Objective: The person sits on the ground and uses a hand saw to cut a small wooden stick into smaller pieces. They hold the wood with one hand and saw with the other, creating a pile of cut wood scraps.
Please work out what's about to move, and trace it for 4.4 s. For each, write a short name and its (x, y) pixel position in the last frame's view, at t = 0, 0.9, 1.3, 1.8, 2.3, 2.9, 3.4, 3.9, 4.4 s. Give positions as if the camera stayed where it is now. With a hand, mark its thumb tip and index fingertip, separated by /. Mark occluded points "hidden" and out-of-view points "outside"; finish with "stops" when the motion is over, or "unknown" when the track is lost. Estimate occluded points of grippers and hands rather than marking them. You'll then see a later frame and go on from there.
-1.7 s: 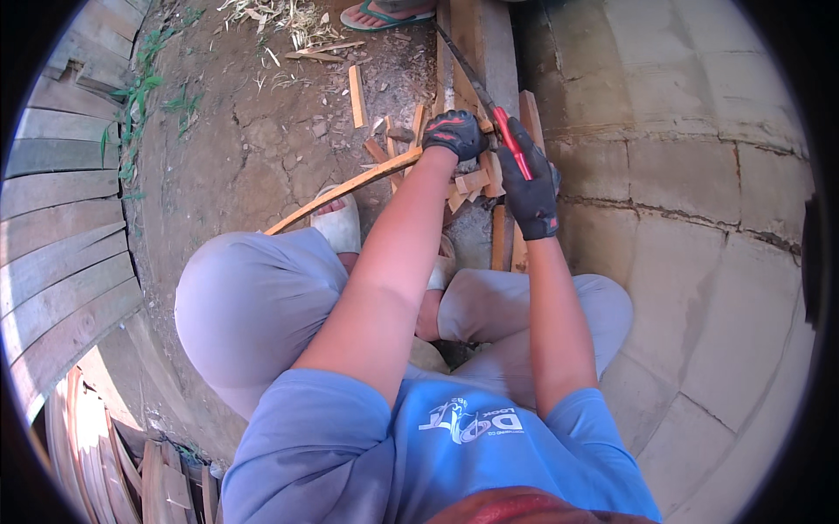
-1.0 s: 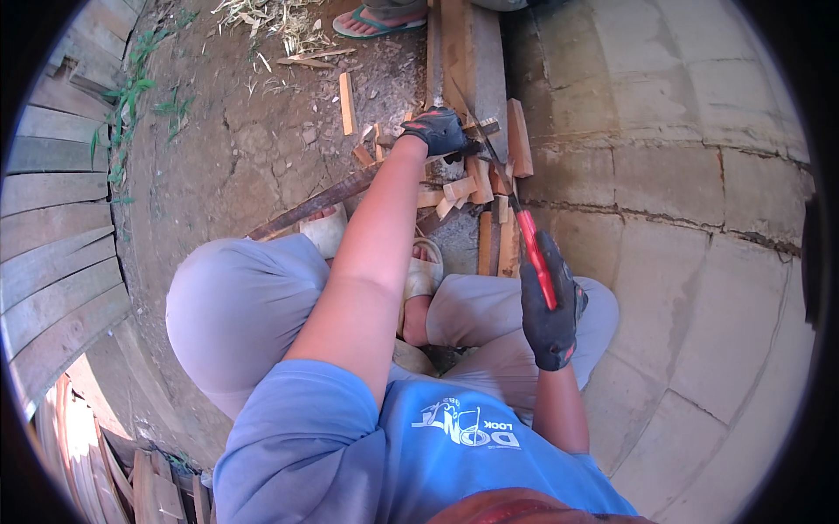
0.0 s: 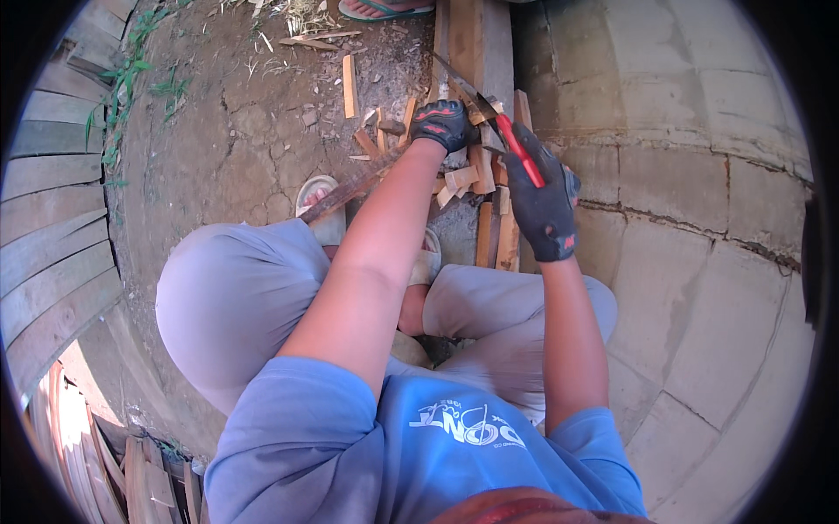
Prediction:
hand saw with red handle: (490, 111) (506, 125) (611, 205) (525, 80) (508, 71) (522, 78) stops
long wooden stick: (367, 179) (376, 179) (408, 105) (268, 121) (355, 129) (386, 146) (416, 177) (415, 210) (391, 164)
small wooden block: (493, 107) (458, 77) (440, 62) outside (443, 51) (470, 79) (519, 116) (534, 174) (541, 162)
left hand: (469, 129)/(457, 118) (469, 128)/(456, 117) (437, 90)/(415, 79) (346, 49)/(308, 63) (444, 121)/(404, 92) (462, 130)/(433, 99) (501, 170)/(493, 146) (476, 241)/(478, 227) (465, 161)/(450, 120)
right hand: (515, 158)/(517, 128) (544, 184)/(549, 148) (619, 289)/(630, 258) (508, 134)/(511, 101) (501, 128)/(497, 99) (506, 128)/(510, 101) (515, 141)/(507, 124) (538, 212)/(560, 181) (553, 187)/(573, 174)

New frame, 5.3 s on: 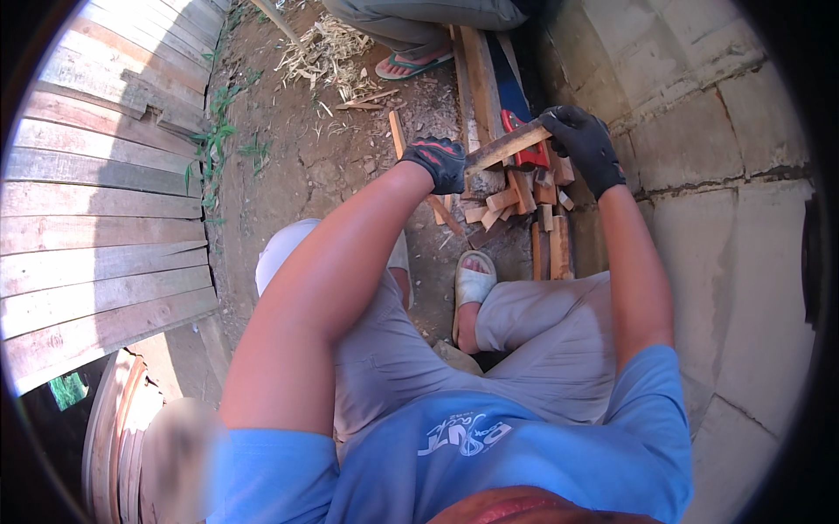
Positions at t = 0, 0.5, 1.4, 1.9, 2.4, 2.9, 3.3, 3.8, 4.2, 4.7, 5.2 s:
hand saw with red handle: (513, 100) (507, 93) (575, 133) (566, 206) (517, 214) (509, 219) (498, 223) (496, 236) (490, 229) (497, 224) (488, 223)
long wooden stick: (465, 165) (422, 179) (439, 158) (434, 189) (431, 193) (424, 196) (414, 205) (411, 206) (415, 207) (412, 208) (408, 208)
left hand: (458, 187)/(450, 162) (456, 164)/(452, 153) (476, 152)/(469, 138) (493, 175)/(482, 160) (496, 173)/(484, 161) (486, 178)/(475, 165) (475, 184)/(465, 173) (475, 184)/(466, 174) (475, 184)/(468, 175) stops
right hand: (545, 119)/(547, 114) (533, 158)/(529, 133) (590, 165)/(590, 168) (576, 300)/(586, 302) (537, 294)/(558, 262) (520, 292)/(531, 255) (512, 297)/(522, 261) (508, 323)/(517, 288) (513, 310)/(522, 279) (525, 309)/(532, 282) (511, 305)/(519, 276)

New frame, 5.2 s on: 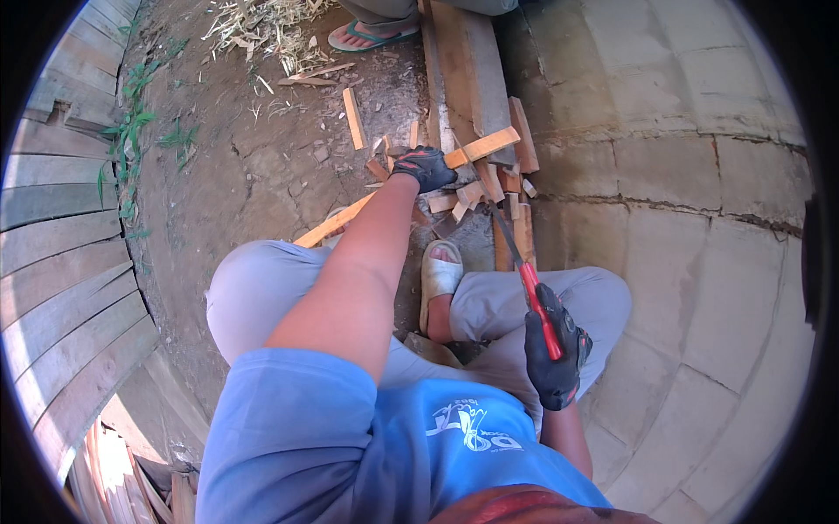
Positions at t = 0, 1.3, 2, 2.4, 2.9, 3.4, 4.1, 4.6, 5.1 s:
hand saw with red handle: (511, 242) (477, 162) (468, 147) (485, 186) (478, 165) (518, 250) (475, 163) (481, 178) (515, 243)
right hand: (533, 320)/(541, 293) (497, 210)/(499, 186) (486, 188)/(487, 164) (513, 246)/(516, 219) (502, 212)/(506, 188) (541, 322)/(548, 296) (496, 212)/(501, 189) (504, 230)/(507, 204) (534, 313)/(541, 284)

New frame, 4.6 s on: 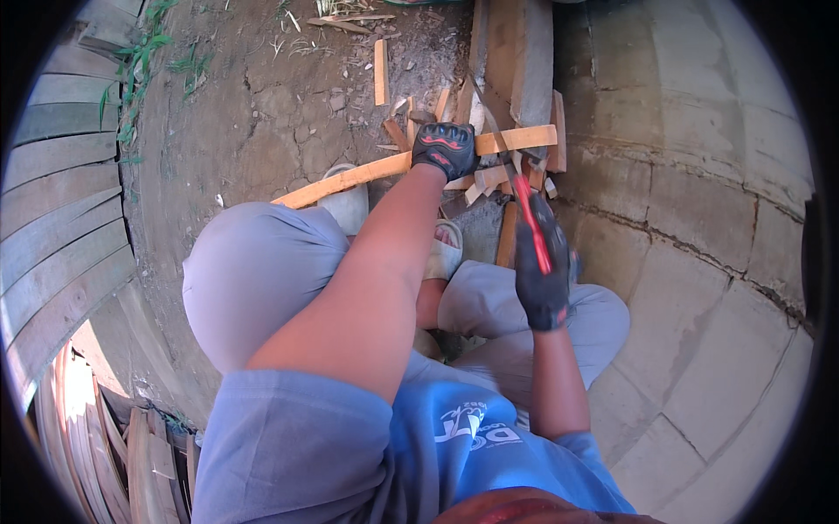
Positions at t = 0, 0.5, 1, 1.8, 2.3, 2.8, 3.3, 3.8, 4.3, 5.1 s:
hand saw with red handle: (510, 164) (530, 244) (496, 124) (511, 256) (539, 275) (535, 268) (557, 267) (552, 271) (555, 241) (516, 172)
long wooden stick: (388, 166) (381, 165) (377, 163) (370, 164) (367, 163) (356, 165) (360, 163) (367, 163) (380, 161) (384, 163)
left hand: (471, 151)/(462, 142) (468, 145)/(456, 136) (462, 150)/(450, 135) (461, 141)/(447, 130) (461, 142)/(446, 131) (461, 146)/(450, 134) (461, 145)/(448, 133) (467, 147)/(456, 134) (470, 149)/(459, 138) (474, 153)/(461, 140)
right hand: (523, 227)/(533, 199) (533, 325)/(548, 296) (482, 173)/(494, 146) (494, 380)/(504, 360) (525, 360)/(540, 338) (526, 359)/(541, 333) (556, 347)/(578, 320) (555, 343)/(573, 319) (571, 325)/(587, 299) (522, 231)/(534, 201)

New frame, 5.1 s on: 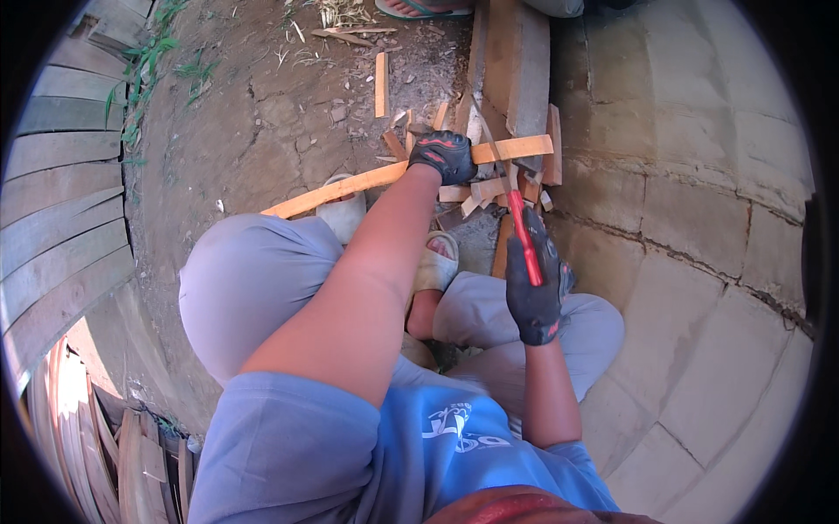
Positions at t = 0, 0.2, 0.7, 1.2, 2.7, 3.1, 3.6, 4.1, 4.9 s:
hand saw with red handle: (509, 183) (495, 152) (502, 159) (534, 265) (472, 114) (511, 190) (504, 165) (498, 135) (504, 171)
right hand: (514, 241)/(526, 211) (503, 203)/(512, 173) (511, 216)/(519, 189) (543, 363)/(561, 335) (482, 157)/(490, 133) (523, 263)/(537, 235) (516, 225)/(531, 196) (509, 182)/(519, 155) (518, 236)/(531, 206)

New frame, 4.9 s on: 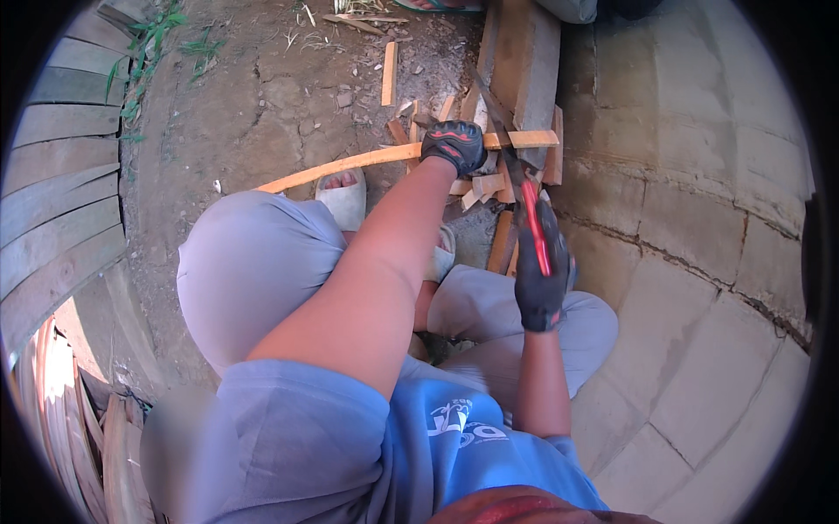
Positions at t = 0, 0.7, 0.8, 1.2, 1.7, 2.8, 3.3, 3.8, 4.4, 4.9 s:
hand saw with red handle: (515, 168) (537, 274) (535, 259) (506, 105) (538, 270) (541, 269) (503, 102) (542, 263) (503, 113) (540, 263)
right hand: (524, 232)/(539, 204) (534, 366)/(555, 341) (534, 345)/(554, 319) (512, 142)/(523, 117) (537, 359)/(558, 333) (543, 355)/(563, 328) (503, 135)/(516, 108) (542, 346)/(561, 320) (505, 148)/(516, 123) (543, 347)/(561, 319)

